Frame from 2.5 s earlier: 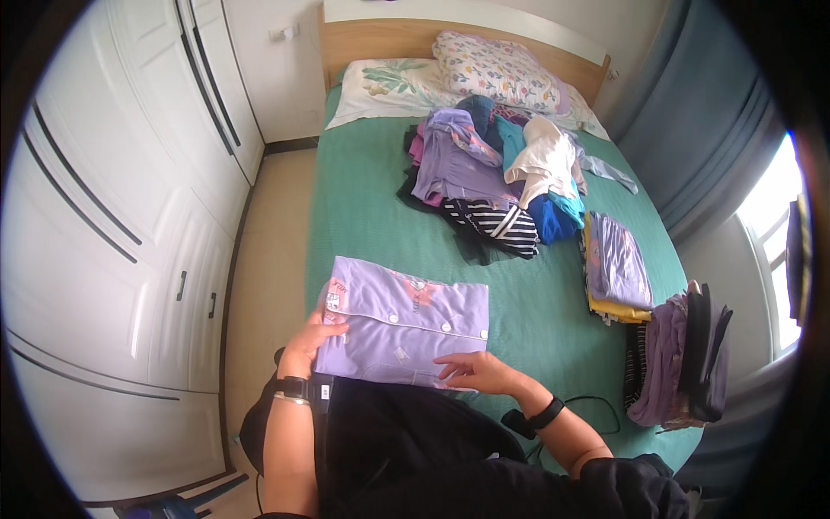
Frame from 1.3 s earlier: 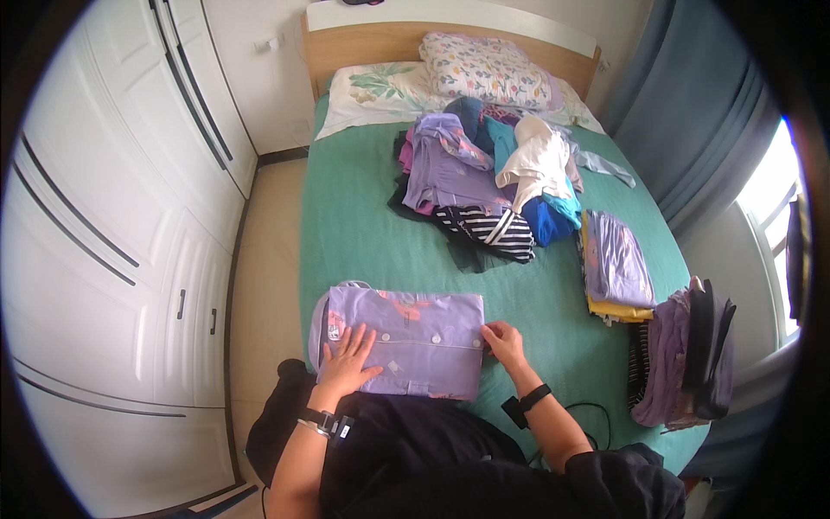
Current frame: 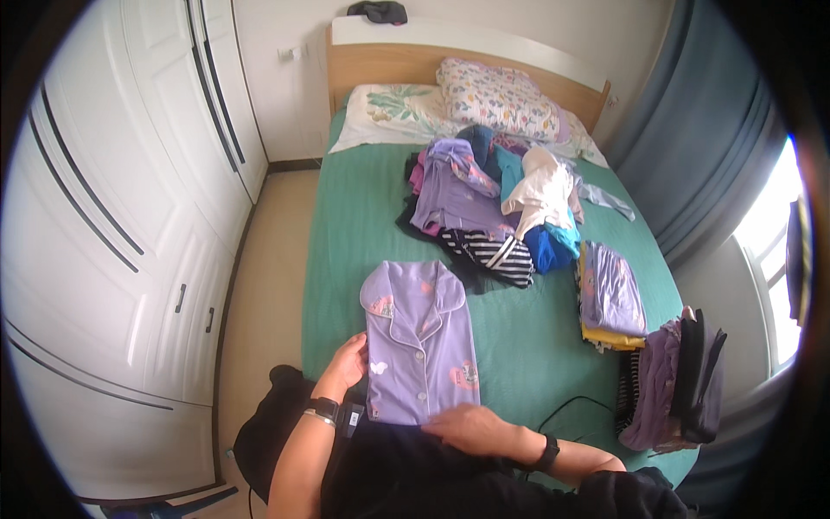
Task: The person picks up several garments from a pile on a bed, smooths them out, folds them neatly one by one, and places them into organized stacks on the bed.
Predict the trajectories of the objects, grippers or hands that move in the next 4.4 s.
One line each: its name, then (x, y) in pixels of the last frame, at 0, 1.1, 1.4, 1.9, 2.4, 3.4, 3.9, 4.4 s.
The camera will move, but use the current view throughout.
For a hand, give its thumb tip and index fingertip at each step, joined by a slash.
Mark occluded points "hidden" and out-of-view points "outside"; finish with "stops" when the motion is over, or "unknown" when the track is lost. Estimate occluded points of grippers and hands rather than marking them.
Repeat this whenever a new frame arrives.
lilac button-up pajama shirt: (419, 344) (419, 354) (440, 360) (584, 282) (618, 281) (611, 301) (616, 298) (596, 291)
left hand: (361, 330)/(375, 332) (405, 402)/(399, 369) (406, 397)/(403, 367) (423, 381)/(426, 366) (404, 380)/(410, 375) (384, 383)/(391, 376) stops
right hand: (447, 447)/(426, 434) (467, 380)/(457, 379) (479, 393)/(469, 370) (645, 291)/(629, 288) (644, 314)/(652, 299) (626, 336)/(626, 335) (629, 292)/(642, 284) (610, 296)/(617, 292)

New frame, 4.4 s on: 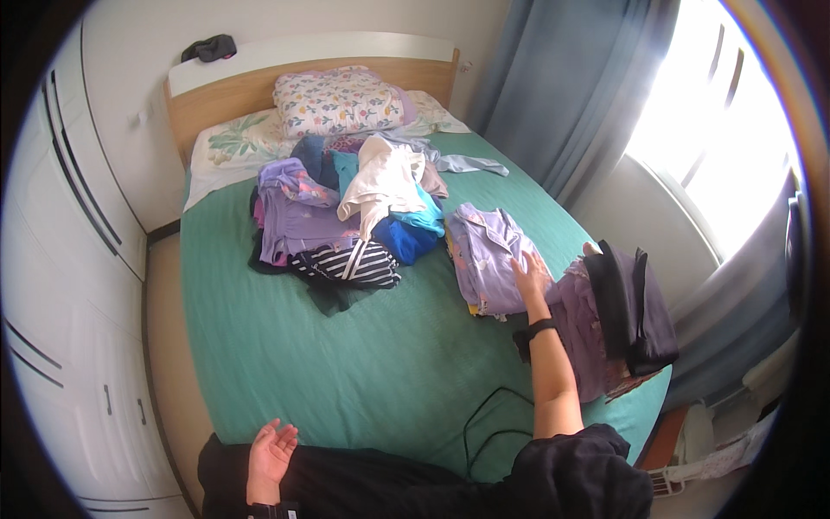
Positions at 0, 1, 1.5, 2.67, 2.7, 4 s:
lilac button-up pajama shirt: (494, 257) (508, 253) (519, 255) stops
lilac printed shorts: (300, 226) (300, 226) (300, 226) (276, 242) (276, 255) (279, 460)
left hand: (272, 433)/(277, 424) (276, 431)/(281, 422) (264, 435)/(270, 425) (257, 430)/(262, 422) (259, 432)/(264, 424) (238, 478)/(241, 456)
right hand: (507, 259)/(515, 251) (488, 291)/(500, 269) (440, 304)/(447, 281) (291, 267)/(294, 266) (289, 277)/(292, 277) (304, 510)/(292, 495)

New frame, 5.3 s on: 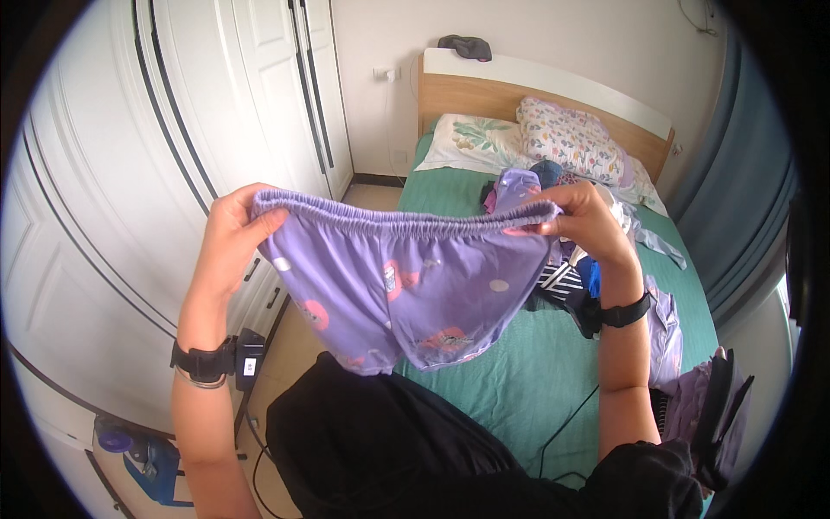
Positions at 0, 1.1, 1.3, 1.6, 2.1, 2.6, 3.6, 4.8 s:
lilac printed shorts: (399, 279) (400, 234) (394, 271) (413, 274) (438, 259) (478, 221) (442, 320) (444, 320)
left hand: (288, 211)/(288, 201) (393, 214)/(386, 207) (377, 214)/(373, 202) (394, 218)/(390, 197) (387, 212)/(387, 199) (426, 231)/(431, 216) (416, 310)/(398, 297) (398, 339)/(395, 313)
right hand: (532, 230)/(524, 217) (402, 262)/(386, 225) (453, 229)/(452, 188) (458, 213)/(449, 213) (475, 195)/(470, 199) (524, 228)/(517, 217) (461, 296)/(467, 270) (493, 293)/(496, 287)

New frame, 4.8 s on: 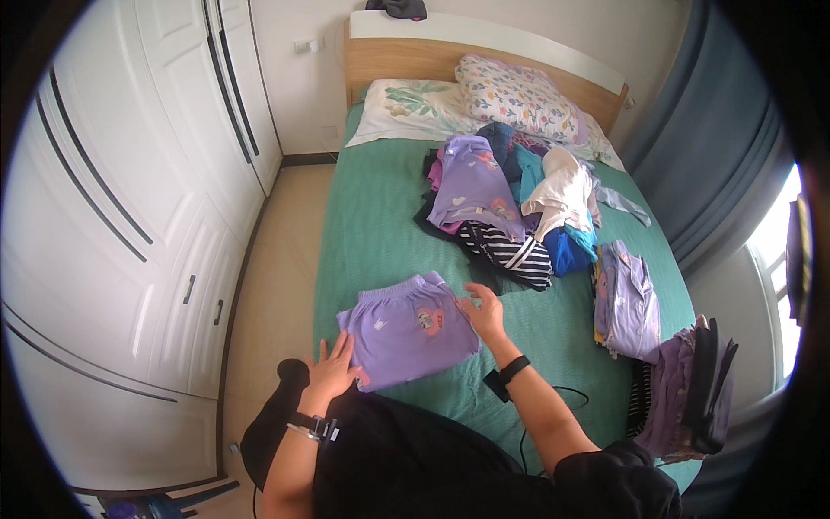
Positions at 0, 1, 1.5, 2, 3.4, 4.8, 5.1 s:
lilac printed shorts: (409, 332) (521, 343) (640, 268) (639, 295) stops
lilac printed T-shirt: (473, 189) (473, 189) (473, 189) (473, 189) (470, 192) (421, 366) (375, 417)
left hand: (360, 369)/(350, 337) (336, 378)/(325, 359) (336, 378)/(327, 358) (346, 378)/(337, 359) (334, 368)/(321, 352) (418, 466)/(395, 404) (323, 495)/(337, 478)
right hand: (464, 299)/(466, 290) (567, 330)/(549, 321) (692, 261)/(689, 261) (642, 329)/(645, 327) (501, 246)/(509, 224) (395, 491)/(374, 477) (431, 426)/(416, 421)

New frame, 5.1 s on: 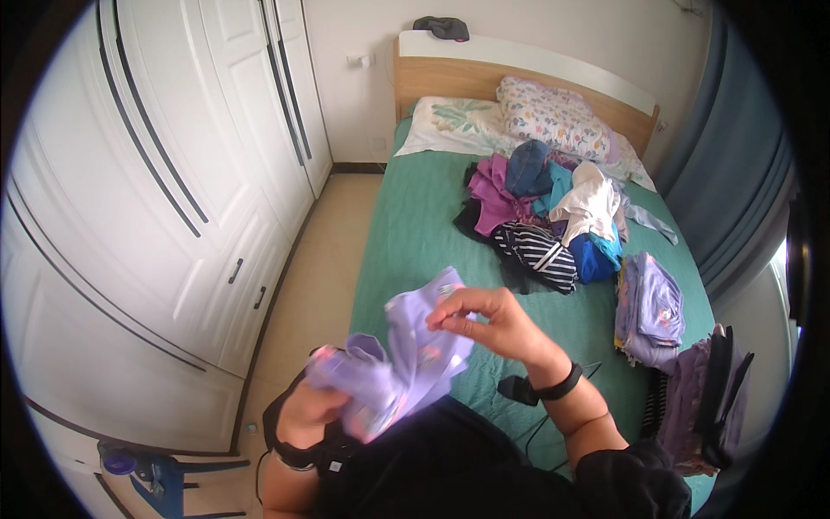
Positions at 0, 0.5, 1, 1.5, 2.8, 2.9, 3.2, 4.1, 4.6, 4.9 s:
lilac printed T-shirt: (402, 353) (391, 414) (384, 409) (360, 207) (462, 221) (463, 221) (463, 213) (453, 251) (448, 238) (440, 231)
left hand: (346, 384)/(362, 370) outside (303, 504)/(333, 502) (141, 144)/(158, 122) (308, 128)/(307, 131) (316, 132)/(314, 135) (335, 132)/(331, 141) (348, 144)/(338, 145) (362, 198)/(358, 193) (375, 165)/(369, 159)
right hand: (447, 327)/(436, 320) (345, 383)/(316, 389) (381, 403)/(367, 390) (517, 62)/(513, 41) (544, 109)/(544, 110) (542, 114)/(542, 115) (536, 141)/(536, 142) (541, 147)/(541, 147) (523, 191)/(522, 187) (514, 170)/(514, 164)

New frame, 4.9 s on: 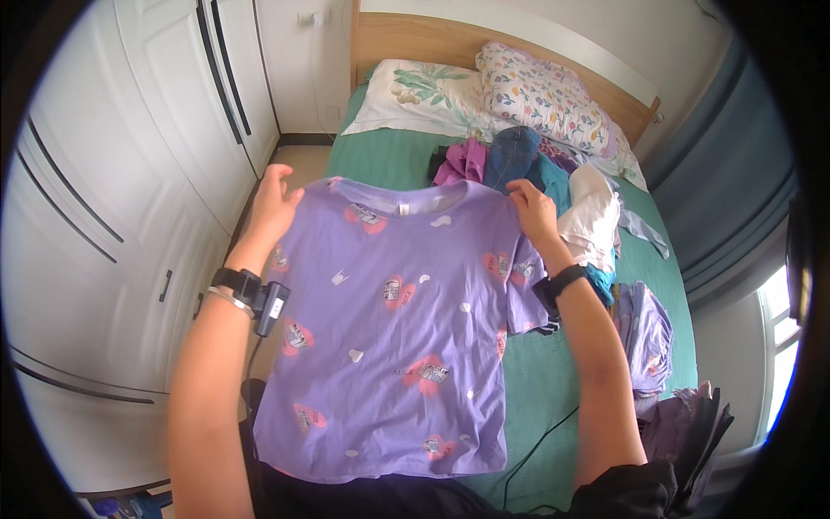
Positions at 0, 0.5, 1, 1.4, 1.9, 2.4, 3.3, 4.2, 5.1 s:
lilac printed T-shirt: (392, 327) (403, 350) (406, 385) (405, 415) (402, 418) (409, 405) (426, 437) (441, 363) (467, 338)
left hand: (294, 201)/(286, 189) (285, 425)/(276, 400) (263, 448)/(256, 439) (240, 465)/(237, 466) (254, 485)/(247, 479) outside/(424, 516) (459, 516)/(462, 513) (455, 310)/(461, 296) (474, 227)/(469, 217)
right hand: (512, 208)/(513, 197) (500, 412)/(491, 396) (506, 463)/(513, 466) (534, 479)/(536, 482) (526, 492)/(527, 494) (514, 495)/(514, 491) (485, 509)/(456, 510) (482, 473)/(476, 466) (480, 465)/(470, 467)

